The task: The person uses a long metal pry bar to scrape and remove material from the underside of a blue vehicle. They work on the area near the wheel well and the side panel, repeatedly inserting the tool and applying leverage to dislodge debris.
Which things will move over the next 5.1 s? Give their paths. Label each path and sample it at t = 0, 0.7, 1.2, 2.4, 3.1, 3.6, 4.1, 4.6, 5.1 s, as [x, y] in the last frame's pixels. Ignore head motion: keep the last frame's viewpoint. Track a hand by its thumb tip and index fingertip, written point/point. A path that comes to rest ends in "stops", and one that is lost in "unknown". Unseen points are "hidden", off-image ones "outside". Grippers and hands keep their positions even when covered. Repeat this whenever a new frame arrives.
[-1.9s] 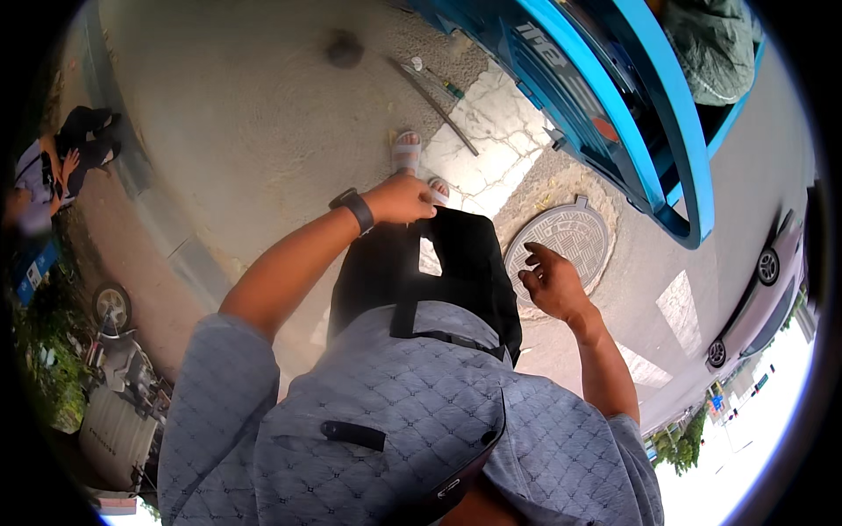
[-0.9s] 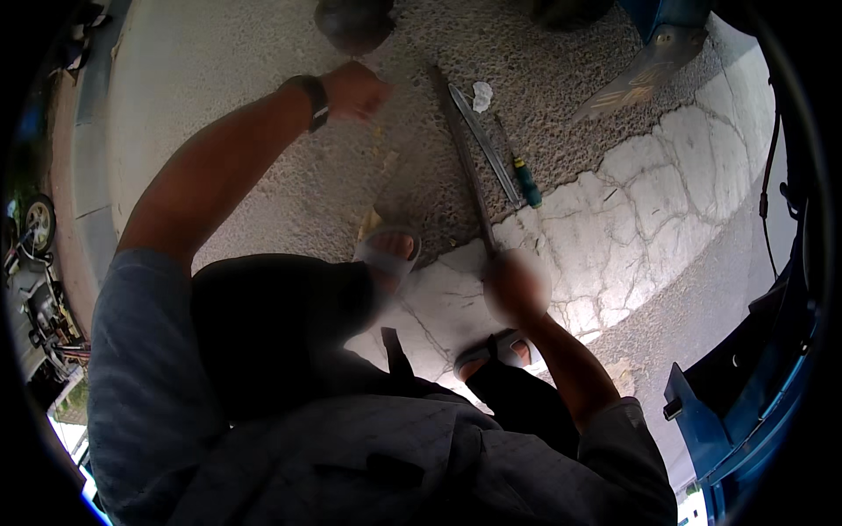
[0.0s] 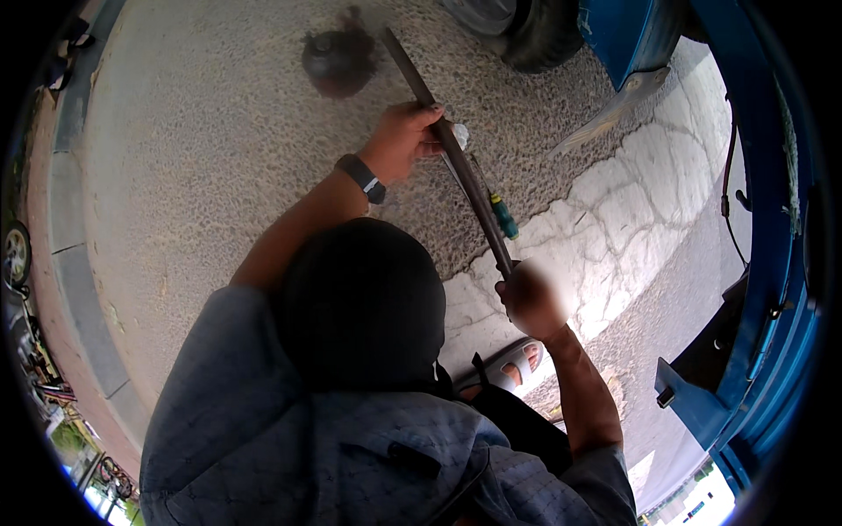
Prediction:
long dark metal bar: [457, 155] [467, 125] [571, 65] [563, 212] [615, 304] [602, 289] [607, 244] [613, 222] [608, 196]
round black bottle jack: [338, 60] [338, 60] [338, 60] [436, 85] [594, 195] [615, 208] [625, 175] [626, 151] [650, 161]
gray mud flap with yellow logo: [616, 110] [616, 110] [616, 110] [616, 110] [616, 110] [616, 110] [625, 124] [642, 140] [661, 170]
left hand: [440, 107]/[444, 115] [404, 50]/[420, 59] [359, 76]/[363, 84] [438, 94]/[414, 55] [513, 171]/[527, 137] [533, 115]/[509, 75] [570, 92]/[567, 73] [571, 101]/[575, 82] [573, 100]/[568, 75]
right hand: [497, 289]/[507, 276] [547, 275]/[546, 234] [661, 120]/[643, 70] [560, 337]/[559, 333] [564, 390]/[560, 381] [553, 363]/[550, 359] [565, 316]/[558, 312] [575, 291]/[565, 284] [580, 254]/[568, 261]

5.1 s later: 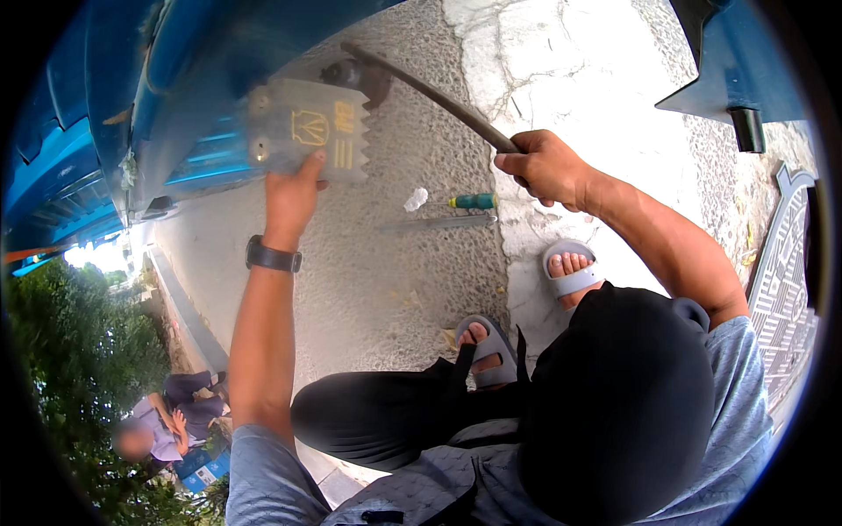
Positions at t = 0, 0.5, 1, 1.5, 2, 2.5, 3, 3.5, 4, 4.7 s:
long dark metal bar: [443, 101] [414, 94] [401, 96] [407, 65] [385, 77] [352, 90] [328, 87] [331, 87] [343, 78] [413, 103]
round black bottle jack: [359, 80] [339, 64] [333, 70] [340, 70] [331, 67] [313, 72] [297, 75] [303, 73] [314, 73] [335, 76]
left hand: [321, 152]/[312, 141] [302, 228]/[303, 220] [308, 309]/[311, 304] [309, 309]/[313, 305] [306, 312]/[310, 308] [298, 320]/[302, 315] [294, 334]/[298, 329] [296, 332]/[300, 328] [296, 328]/[301, 324] [310, 313]/[314, 303]
right hand: [500, 158]/[510, 172] [442, 134]/[453, 142] [423, 123]/[437, 142] [458, 92]/[451, 88] [408, 99]/[413, 112] [369, 120]/[368, 130] [334, 117]/[336, 125] [341, 105]/[339, 111] [354, 96]/[356, 106] [462, 136]/[456, 142]

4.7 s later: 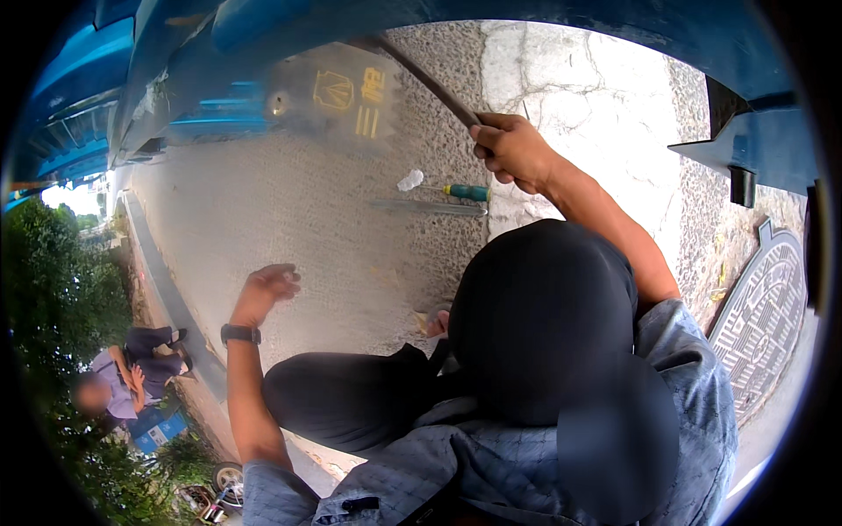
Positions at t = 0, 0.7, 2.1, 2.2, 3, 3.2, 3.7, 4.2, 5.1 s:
long dark metal bar: [435, 88] [568, 153] [543, 167] stops
round black bottle jack: [364, 45] [463, 129] [469, 127] [469, 126] [477, 126] [471, 127] stops
left hand: [288, 278]/[292, 269] [324, 252]/[330, 236] [294, 281]/[284, 243] [295, 281]/[284, 246] [294, 283]/[283, 248] [294, 281]/[284, 249] [298, 275]/[290, 241] [307, 272]/[304, 244] [306, 269]/[301, 240]
right hand: [475, 130]/[467, 133] [664, 316]/[662, 307] [442, 124]/[451, 109] [442, 124]/[449, 109] [454, 120]/[456, 108] [444, 127]/[439, 114] [455, 122]/[445, 112] stops

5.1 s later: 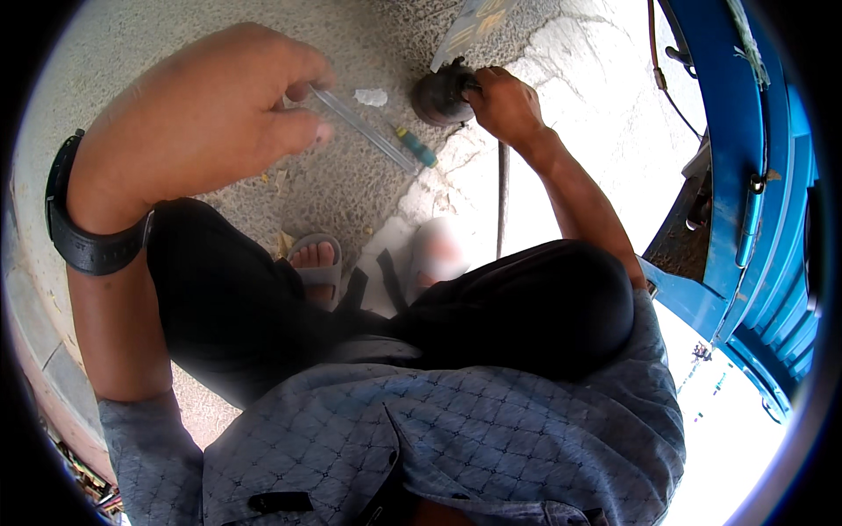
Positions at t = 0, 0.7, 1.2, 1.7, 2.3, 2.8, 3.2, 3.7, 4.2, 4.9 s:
long dark metal bar: [503, 181] [503, 181] [489, 188] [542, 207] [519, 195] [522, 188] [533, 151] [521, 73] [474, 31] [458, 12]
round black bottle jack: [443, 95] [445, 87] [445, 87] [456, 82] [443, 67] [425, 40] outside outside outside outside
left hand: [300, 127]/[305, 81] [292, 138]/[305, 94] [297, 156]/[301, 123] [306, 139]/[307, 116] [296, 141]/[294, 122] [269, 67]/[277, 38] [169, 65]/[171, 48] [139, 144]/[137, 147] [122, 142]/[125, 143] [118, 143]/[122, 145]
right hand: [475, 94]/[474, 82] [501, 179]/[520, 159] [471, 302]/[475, 290] [560, 311]/[540, 296] [527, 312]/[515, 306] [511, 269]/[501, 261] [510, 196]/[497, 189] [491, 106]/[478, 103] [457, 38]/[442, 32] [440, 10]/[434, 23]

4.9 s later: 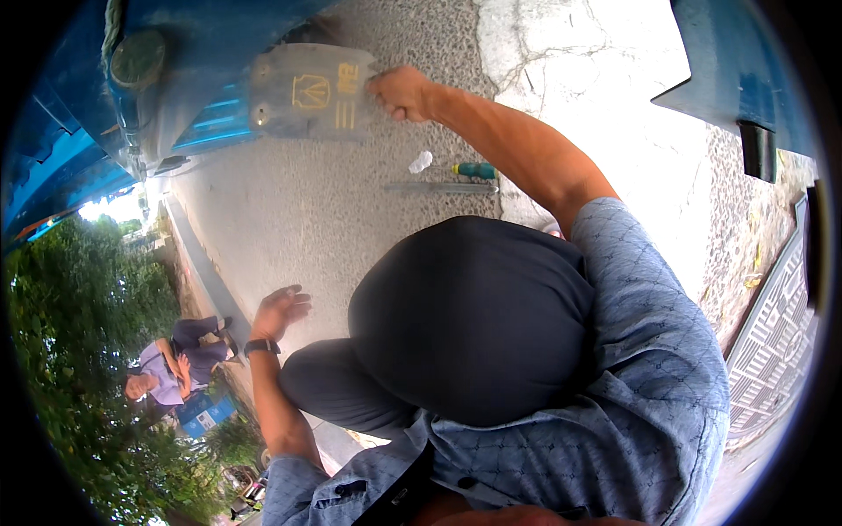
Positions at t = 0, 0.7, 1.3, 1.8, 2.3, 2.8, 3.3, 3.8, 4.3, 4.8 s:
long dark metal bar: [364, 79] [368, 66] [367, 60] [371, 66] [379, 48] [388, 31] [400, 38] [329, 10] outside [367, 35]
left hand: [290, 291]/[300, 289] [290, 288]/[299, 284] [290, 293]/[298, 291] [290, 297]/[298, 294] [290, 291]/[298, 283] [292, 290]/[289, 263] [301, 286]/[291, 255] [310, 270]/[300, 241] [311, 269]/[306, 240] [313, 299]/[312, 276]
right hand: [365, 86]/[373, 97] [367, 74]/[371, 86] [368, 62]/[371, 75] [369, 58]/[365, 64] [292, 6]/[292, 2] [394, 38]/[393, 19] [403, 45]/[394, 32] [345, 14]/[348, 11] outside/[307, 1] [396, 48]/[387, 41]

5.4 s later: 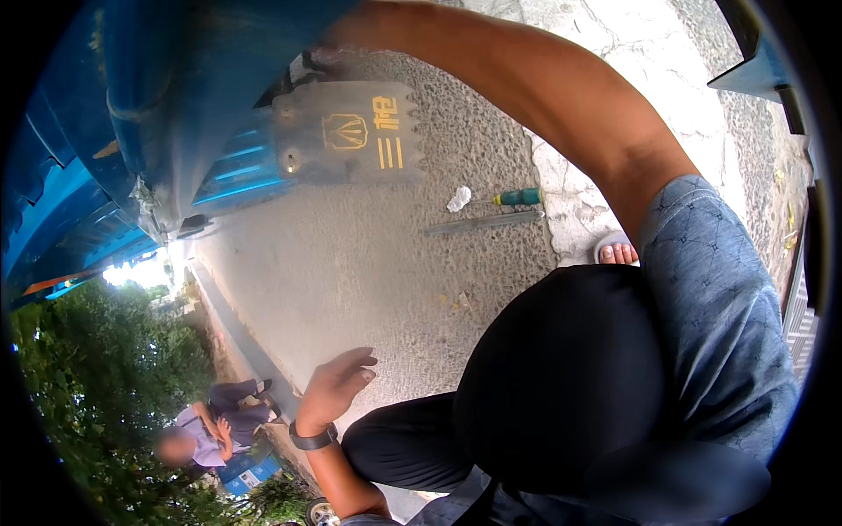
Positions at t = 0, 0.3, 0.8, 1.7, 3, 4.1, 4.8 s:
long dark metal bar: [320, 55] [344, 49] [361, 51] [391, 56] [415, 58] hidden [422, 68]
left hand: [369, 375]/[368, 352] [367, 380]/[366, 357] [366, 377]/[363, 349] [368, 358]/[366, 333] [353, 352]/[359, 333] [354, 344]/[358, 326] [361, 353]/[358, 327]
right hand: [303, 32]/[299, 31] [387, 34]/[380, 32] [311, 27]/[307, 17] [423, 62]/[421, 53] [438, 66]/[431, 57] [398, 40]/[388, 38] [449, 72]/[440, 67]

